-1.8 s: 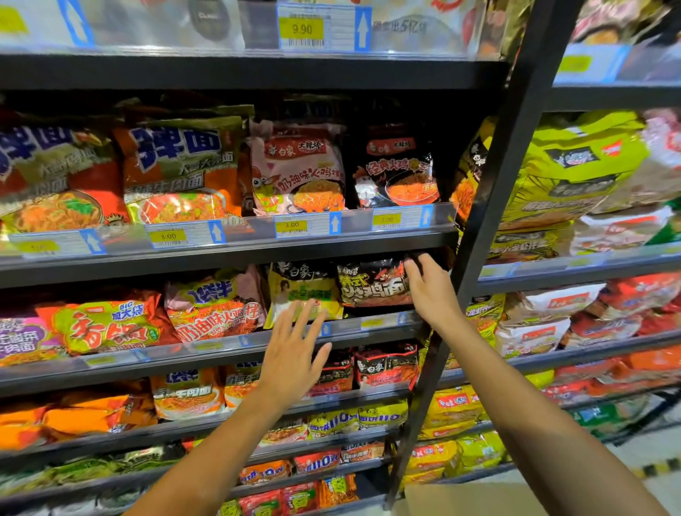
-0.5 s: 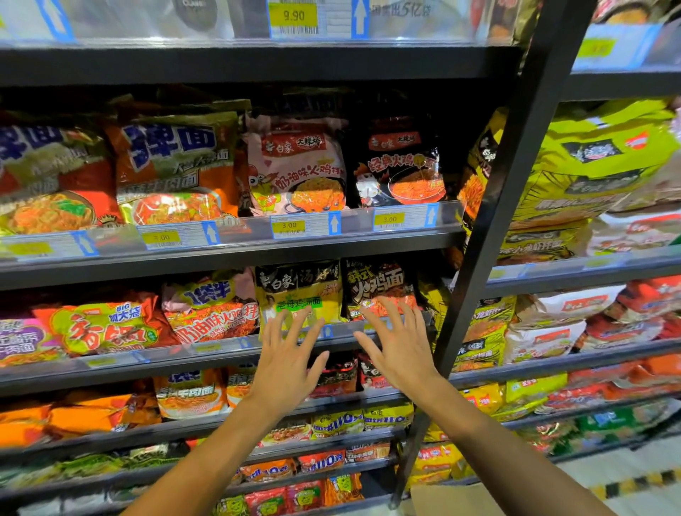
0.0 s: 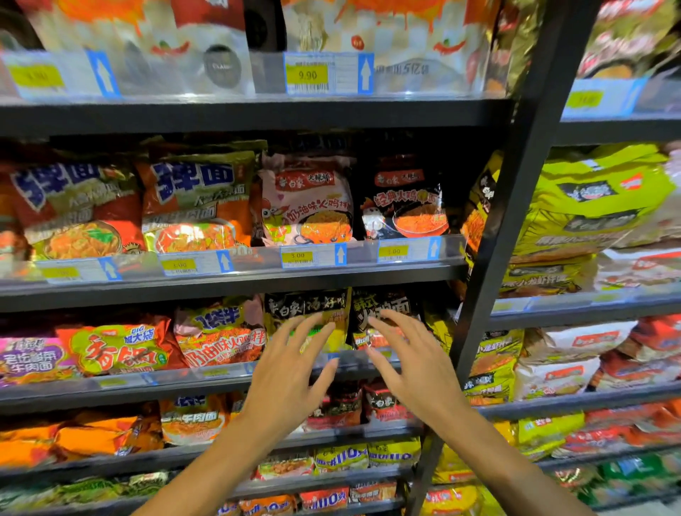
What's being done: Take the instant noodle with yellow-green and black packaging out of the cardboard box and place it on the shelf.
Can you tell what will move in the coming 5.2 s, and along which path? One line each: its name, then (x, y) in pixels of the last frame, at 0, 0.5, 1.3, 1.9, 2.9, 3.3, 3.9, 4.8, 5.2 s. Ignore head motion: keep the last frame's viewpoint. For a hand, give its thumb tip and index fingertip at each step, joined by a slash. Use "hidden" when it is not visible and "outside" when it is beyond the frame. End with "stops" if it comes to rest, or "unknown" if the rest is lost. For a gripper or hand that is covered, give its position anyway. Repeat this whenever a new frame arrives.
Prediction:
left hand: (338, 359)/(332, 324) (346, 254)/(328, 233) (295, 254)/(286, 226) (72, 276)/(92, 245) (42, 276)/(64, 234) outside outside outside outside
right hand: (370, 348)/(370, 317) (380, 243)/(391, 236) (359, 241)/(371, 230) (125, 270)/(156, 243) (64, 261)/(134, 234) outside/(12, 243) outside outside outside

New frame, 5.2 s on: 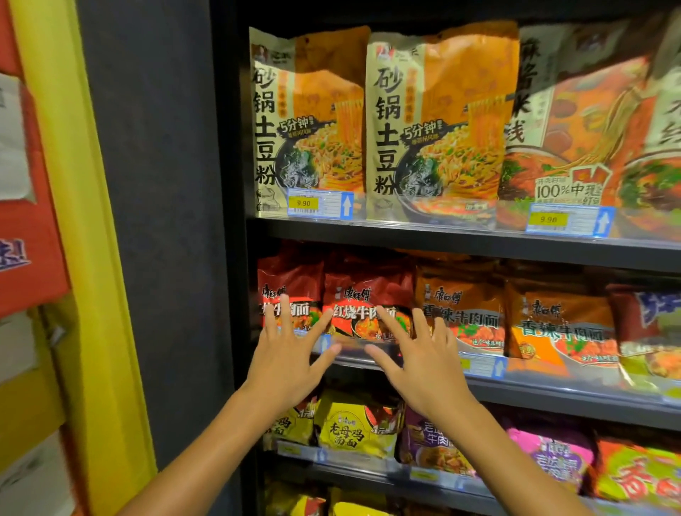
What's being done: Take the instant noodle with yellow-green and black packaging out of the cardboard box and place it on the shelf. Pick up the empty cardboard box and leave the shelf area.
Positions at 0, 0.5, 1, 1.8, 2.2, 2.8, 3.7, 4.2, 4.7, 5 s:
left hand: (337, 345)/(329, 304) (370, 359)/(370, 317) (366, 363)/(366, 326) outside unknown
right hand: (374, 345)/(384, 303) (423, 350)/(429, 317) (446, 366)/(445, 333) outside unknown

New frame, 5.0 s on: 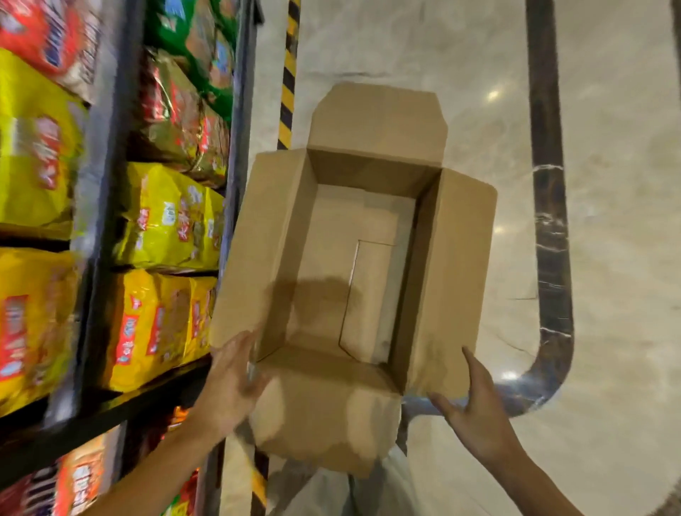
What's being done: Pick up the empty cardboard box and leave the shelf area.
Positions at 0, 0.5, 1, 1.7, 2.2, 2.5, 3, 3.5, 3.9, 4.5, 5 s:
open brown cardboard box: (351, 271) (350, 272) (350, 274) (358, 274) (356, 280) (354, 239) hidden hidden hidden hidden hidden
left hand: (280, 368)/(259, 336) (277, 344)/(248, 310) (266, 347)/(251, 309) (287, 345)/(274, 309) (252, 344)/(242, 308) (168, 369)/(138, 299) unknown
right hand: (428, 392)/(463, 348) (384, 361)/(430, 332) (394, 369)/(422, 330) (414, 366)/(433, 326) (441, 392)/(456, 326) (530, 476)/(571, 347) unknown

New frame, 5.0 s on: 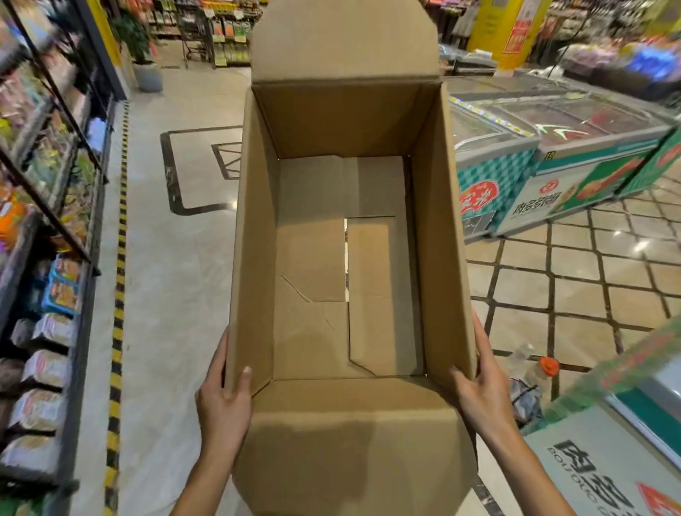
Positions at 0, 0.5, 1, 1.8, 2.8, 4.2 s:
open brown cardboard box: (346, 261) (361, 175) (359, 135) (350, 108) (349, 141) (348, 206)
left hand: (247, 366)/(225, 330) (297, 235)/(283, 213) (315, 180)/(304, 165) (322, 138)/(313, 127) (337, 162)/(327, 155) (339, 222)/(332, 215)
right hand: (453, 368)/(474, 311) (425, 238)/(435, 199) (408, 178)/(416, 150) (388, 135)/(392, 114) (387, 156)/(383, 142) (376, 217)/(374, 206)

